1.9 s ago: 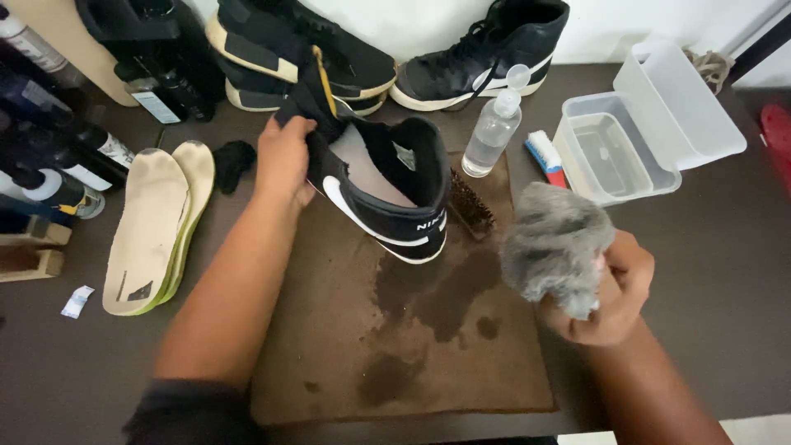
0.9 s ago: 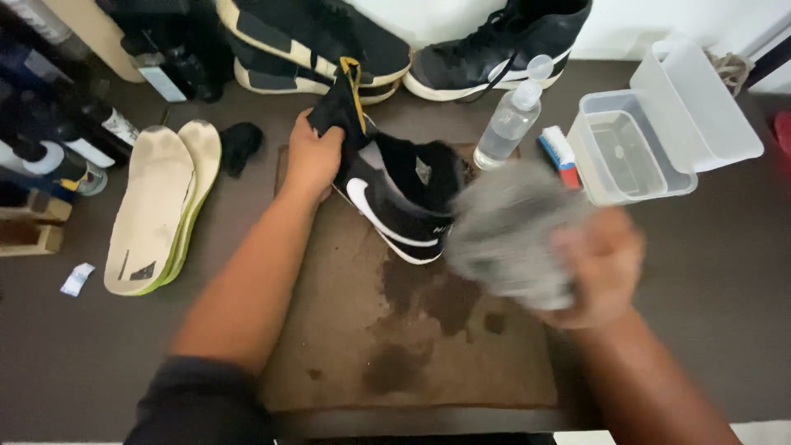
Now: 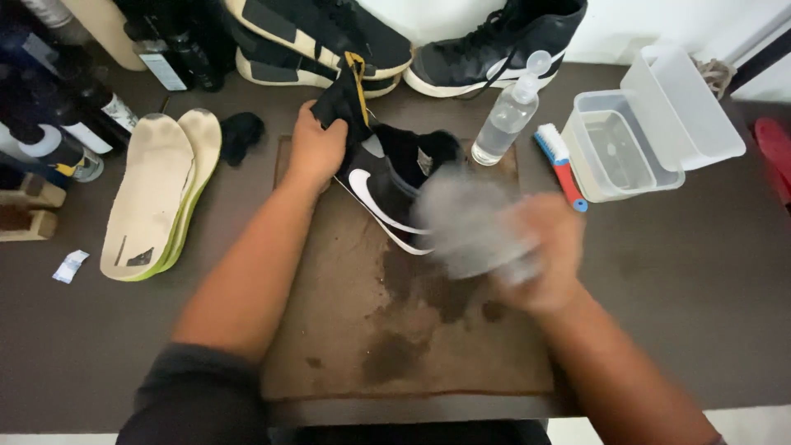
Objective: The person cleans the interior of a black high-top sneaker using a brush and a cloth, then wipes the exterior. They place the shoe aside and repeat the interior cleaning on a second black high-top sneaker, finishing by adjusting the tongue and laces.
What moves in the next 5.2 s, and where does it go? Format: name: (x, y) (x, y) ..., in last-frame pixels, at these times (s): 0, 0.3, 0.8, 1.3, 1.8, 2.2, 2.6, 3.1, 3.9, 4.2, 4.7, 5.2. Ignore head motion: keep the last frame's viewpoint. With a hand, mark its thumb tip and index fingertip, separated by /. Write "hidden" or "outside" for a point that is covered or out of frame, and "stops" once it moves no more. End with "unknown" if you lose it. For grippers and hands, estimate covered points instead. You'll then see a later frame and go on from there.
unlaced black high-top sneaker: (386, 173) (385, 174) (388, 177) (396, 173) (391, 177) (391, 173) (396, 171) (425, 180) (388, 192) (425, 182) (427, 150) (409, 92)
gray microfiber cloth: (470, 225) (453, 224) (587, 222) (553, 233) (555, 233) (596, 258) stops
left hand: (344, 125)/(326, 106) (339, 123)/(328, 104) (333, 119)/(327, 103) (337, 101)/(327, 70) (346, 100)/(292, 19) (344, 100)/(280, 21) (348, 94)/(290, 22) (406, 216)/(420, 176) (309, 85)/(311, 92) (323, 124)/(339, 57) (393, 232)/(378, 50) (419, 188)/(394, 92)
right hand: (512, 229)/(500, 213) (476, 211)/(468, 174) (618, 241)/(632, 193) (563, 259)/(582, 216) (559, 251)/(588, 214) (471, 301)/(505, 214) (425, 256)/(447, 229) (434, 251)/(441, 233) (440, 258)/(443, 238) (477, 248)/(496, 213) (485, 226)/(468, 219) (467, 242)/(461, 191)

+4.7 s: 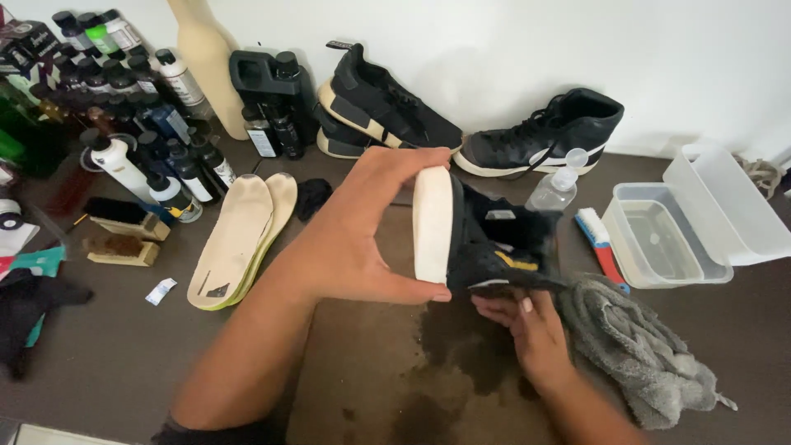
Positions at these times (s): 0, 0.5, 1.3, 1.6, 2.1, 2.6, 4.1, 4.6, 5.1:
unlaced black high-top sneaker: (480, 235) (468, 189) (465, 147) (452, 134) (462, 134) (487, 173) (540, 251) (574, 248) (539, 266)
left hand: (445, 298)/(448, 160) (469, 262)/(458, 191) (446, 205)/(459, 221) (447, 208)/(457, 225) (451, 213)/(458, 234) (520, 319)/(525, 328) (549, 392)/(566, 406) (469, 276)/(470, 228) (484, 252)/(470, 175)
right hand: (526, 301)/(509, 293) (507, 315)/(504, 265) (494, 325)/(482, 282) (491, 330)/(479, 286) (479, 342)/(472, 293) (542, 380)/(512, 287) (554, 362)/(529, 330) (538, 369)/(517, 288) (513, 381)/(494, 306)

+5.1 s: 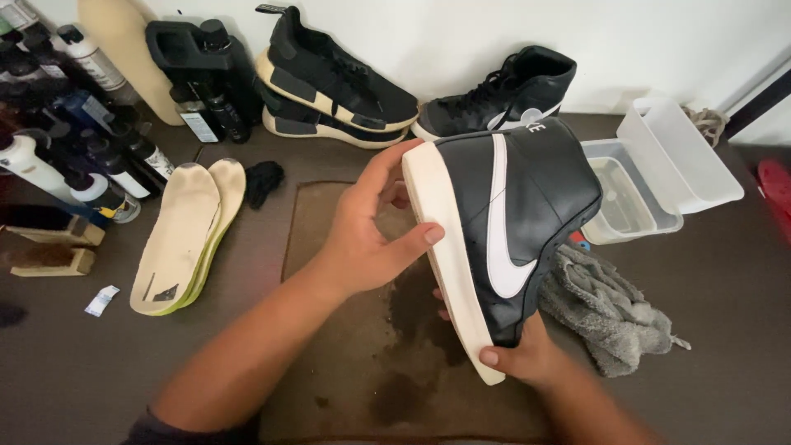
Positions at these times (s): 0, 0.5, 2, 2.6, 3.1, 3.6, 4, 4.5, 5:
unlaced black high-top sneaker: (497, 235) (490, 237) (638, 359) outside outside (779, 294) stops
left hand: (438, 226)/(419, 144) (443, 226)/(420, 148) (401, 229)/(404, 202) (398, 229)/(401, 204) (398, 228)/(401, 204) (399, 228)/(401, 204) (406, 227)/(406, 203) (447, 129)/(446, 96) (469, 159)/(450, 104)
right hand: (480, 353)/(459, 279) (487, 351)/(456, 280) outside/(653, 402) outside outside outside (612, 350)/(645, 285) (588, 348)/(609, 275) (583, 362)/(605, 288)

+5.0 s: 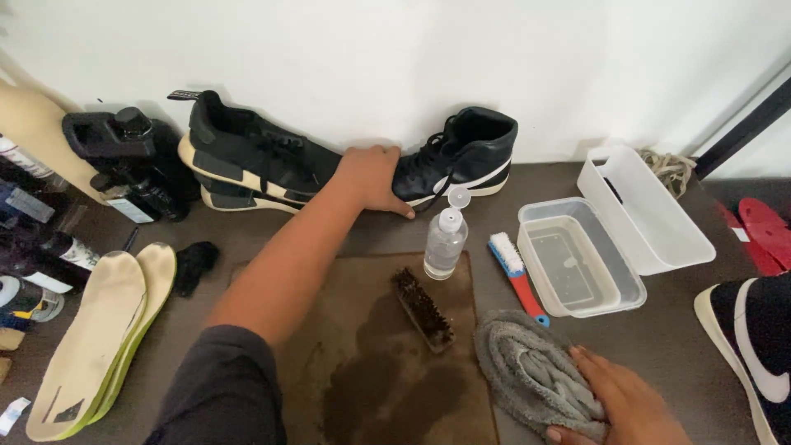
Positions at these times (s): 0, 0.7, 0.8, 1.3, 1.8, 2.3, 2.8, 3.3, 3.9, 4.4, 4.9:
laced black high-top sneaker: (451, 161) (460, 108) (459, 92) (431, 53) (270, 107) (228, 310) (285, 347) (318, 373) (315, 426) (315, 426) (337, 404)
left hand: (413, 219)/(392, 160) (430, 179)/(393, 152) (431, 170)/(396, 144) (410, 154)/(384, 100) (306, 215)/(252, 164) (253, 405)/(212, 371) (307, 426)/(232, 375) outside/(279, 384) (286, 389)/(284, 384) (299, 371)/(308, 353) (368, 342)/(368, 341)
right hand: (556, 439)/(574, 351) (555, 419)/(574, 347) (555, 421)/(573, 347) (555, 419)/(574, 348) (563, 409)/(575, 349) (561, 412)/(571, 352) (547, 412)/(565, 351) (549, 411)/(564, 353) (546, 394)/(571, 342) (396, 363)/(404, 326) (378, 414)/(395, 347)

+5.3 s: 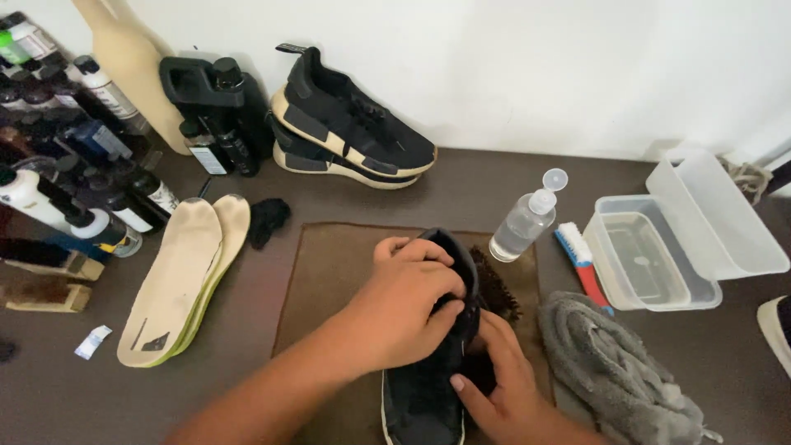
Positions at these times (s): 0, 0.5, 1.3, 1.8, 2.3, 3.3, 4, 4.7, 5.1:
left hand: (458, 304)/(456, 307) (461, 301)/(463, 306) (437, 313)/(425, 317) (455, 306)/(454, 299) (444, 312)/(435, 310) (467, 316)/(455, 295) (463, 312)/(439, 312) (444, 313)/(430, 318) (450, 319)/(434, 311)
right hand: (456, 369)/(462, 315) (459, 372)/(478, 307) (454, 373)/(461, 317) (476, 354)/(475, 330) (463, 375)/(472, 324) (446, 381)/(466, 318) (445, 379)/(465, 307) (444, 381)/(462, 314) (444, 380)/(461, 316)

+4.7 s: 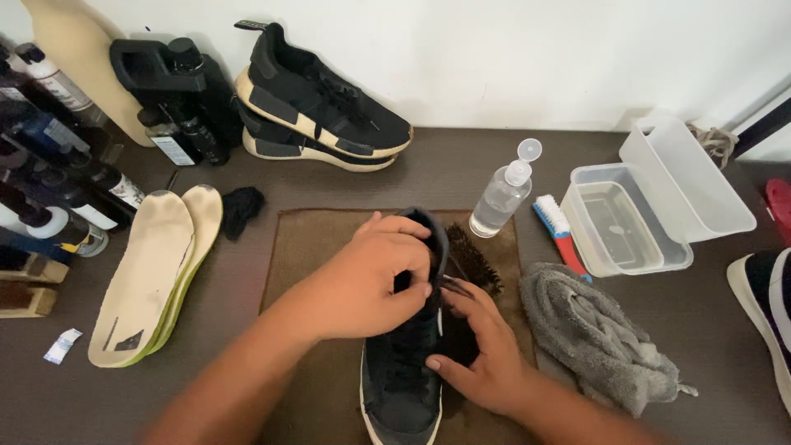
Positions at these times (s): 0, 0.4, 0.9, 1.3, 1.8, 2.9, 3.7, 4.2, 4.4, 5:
laced black high-top sneaker: (405, 334) (405, 335) (404, 333) (402, 333) (404, 332) (411, 325) (412, 295) (413, 293) (412, 298) (403, 344)
left hand: (424, 289)/(410, 295) (430, 295)/(414, 288) (403, 292)/(385, 288) (401, 290)/(388, 290) (408, 278)/(396, 281) (413, 294)/(420, 310) (462, 357)/(451, 359) (443, 361)/(442, 358) (448, 370)/(446, 370) (441, 302)/(417, 285)
right hand: (430, 357)/(444, 291) (429, 357)/(443, 293) (429, 357)/(438, 294) (429, 358)/(439, 293) (428, 355)/(438, 295) (431, 354)/(441, 294) (449, 353)/(447, 295) (442, 358)/(446, 296) (445, 360)/(451, 299) (435, 355)/(443, 295)

